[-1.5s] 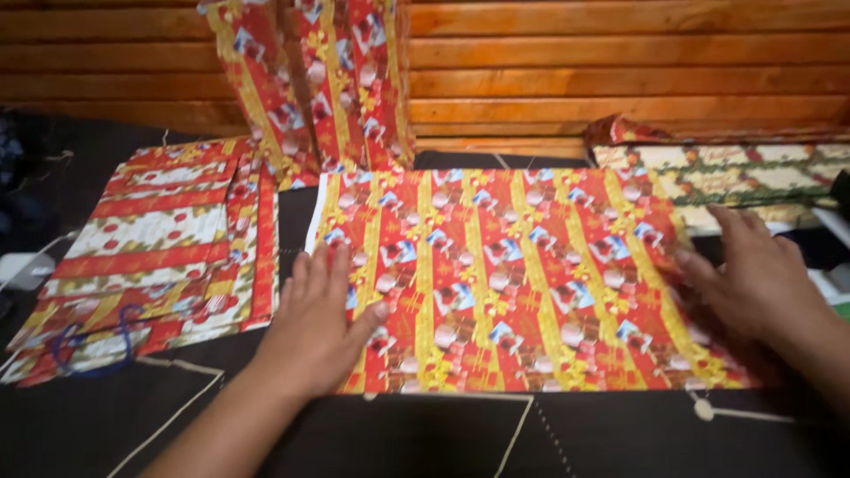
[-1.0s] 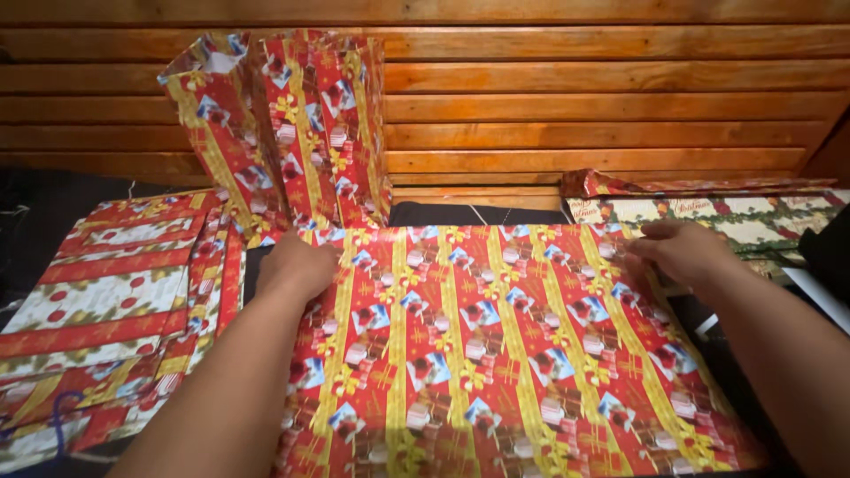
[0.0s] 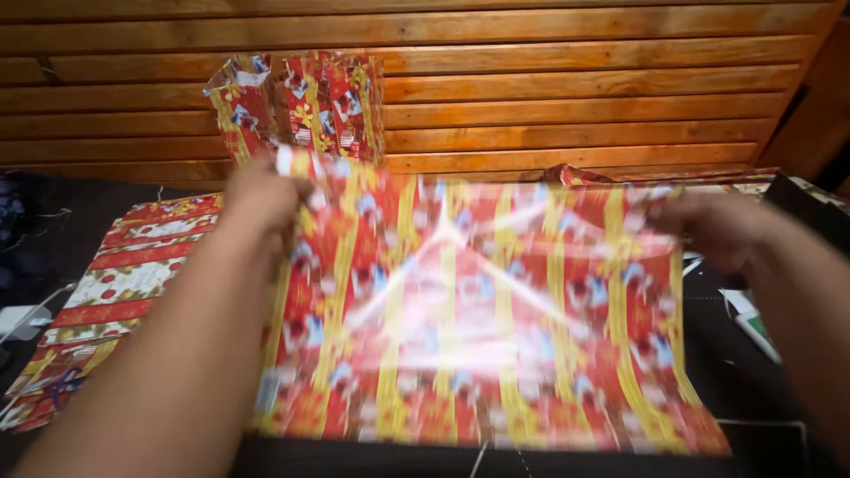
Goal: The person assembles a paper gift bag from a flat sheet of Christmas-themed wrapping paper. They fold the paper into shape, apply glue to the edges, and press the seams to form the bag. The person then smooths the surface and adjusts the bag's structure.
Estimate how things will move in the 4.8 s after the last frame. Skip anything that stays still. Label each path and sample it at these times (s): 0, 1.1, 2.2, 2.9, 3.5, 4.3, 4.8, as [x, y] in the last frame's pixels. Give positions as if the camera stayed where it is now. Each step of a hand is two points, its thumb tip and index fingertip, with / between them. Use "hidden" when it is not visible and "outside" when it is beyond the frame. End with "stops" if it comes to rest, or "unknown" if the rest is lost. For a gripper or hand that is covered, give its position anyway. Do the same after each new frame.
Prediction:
red and gold Christmas wrapping paper sheet: [475, 308] [466, 333] [458, 339] [435, 353] [428, 345] [417, 341] [417, 341]
left hand: [310, 187]/[306, 169] [231, 445]/[266, 418] [307, 252]/[292, 245] [427, 336]/[405, 284] [444, 357]/[421, 289] [486, 384]/[458, 332] [428, 273]/[420, 241]
right hand: [656, 212]/[638, 211] [719, 372]/[678, 352] [593, 234]/[594, 217] [594, 249]/[585, 236] [573, 260]/[562, 240] [481, 379]/[466, 323] [450, 264]/[446, 234]

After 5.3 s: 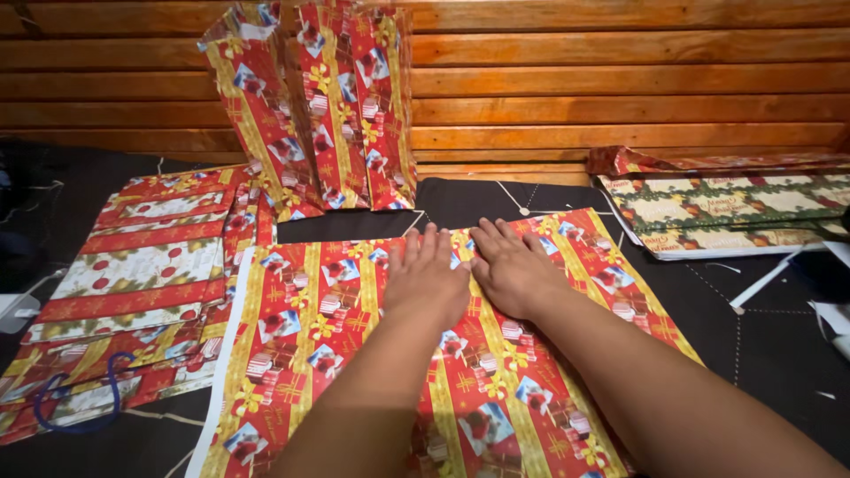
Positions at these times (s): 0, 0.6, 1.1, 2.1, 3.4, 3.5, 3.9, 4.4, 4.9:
left hand: [465, 261]/[443, 229] [324, 277]/[284, 248] [476, 254]/[455, 219] [445, 276]/[416, 224] [410, 341]/[404, 295] [442, 358]/[421, 309] [477, 476]/[416, 337] outside/[402, 340] outside/[243, 370]
right hand: [475, 262]/[477, 227] [472, 264]/[479, 230] [482, 259]/[486, 222] [442, 284]/[459, 236] outside/[434, 388] [464, 466]/[437, 384] outside/[450, 360] outside/[475, 358] [631, 475]/[589, 329]

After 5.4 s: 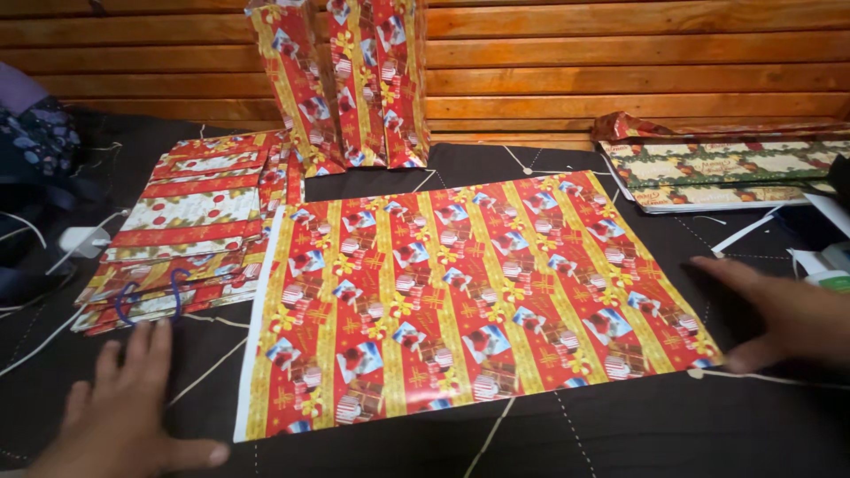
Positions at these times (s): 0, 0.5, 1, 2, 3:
left hand: [215, 455]/[150, 319] [465, 421]/[432, 264] [454, 429]/[424, 278] [325, 444]/[290, 294] [271, 317]/[231, 282]
right hand: [722, 367]/[691, 255] [492, 408]/[451, 284] [510, 413]/[456, 296] [628, 395]/[586, 274] [638, 269]/[641, 246]

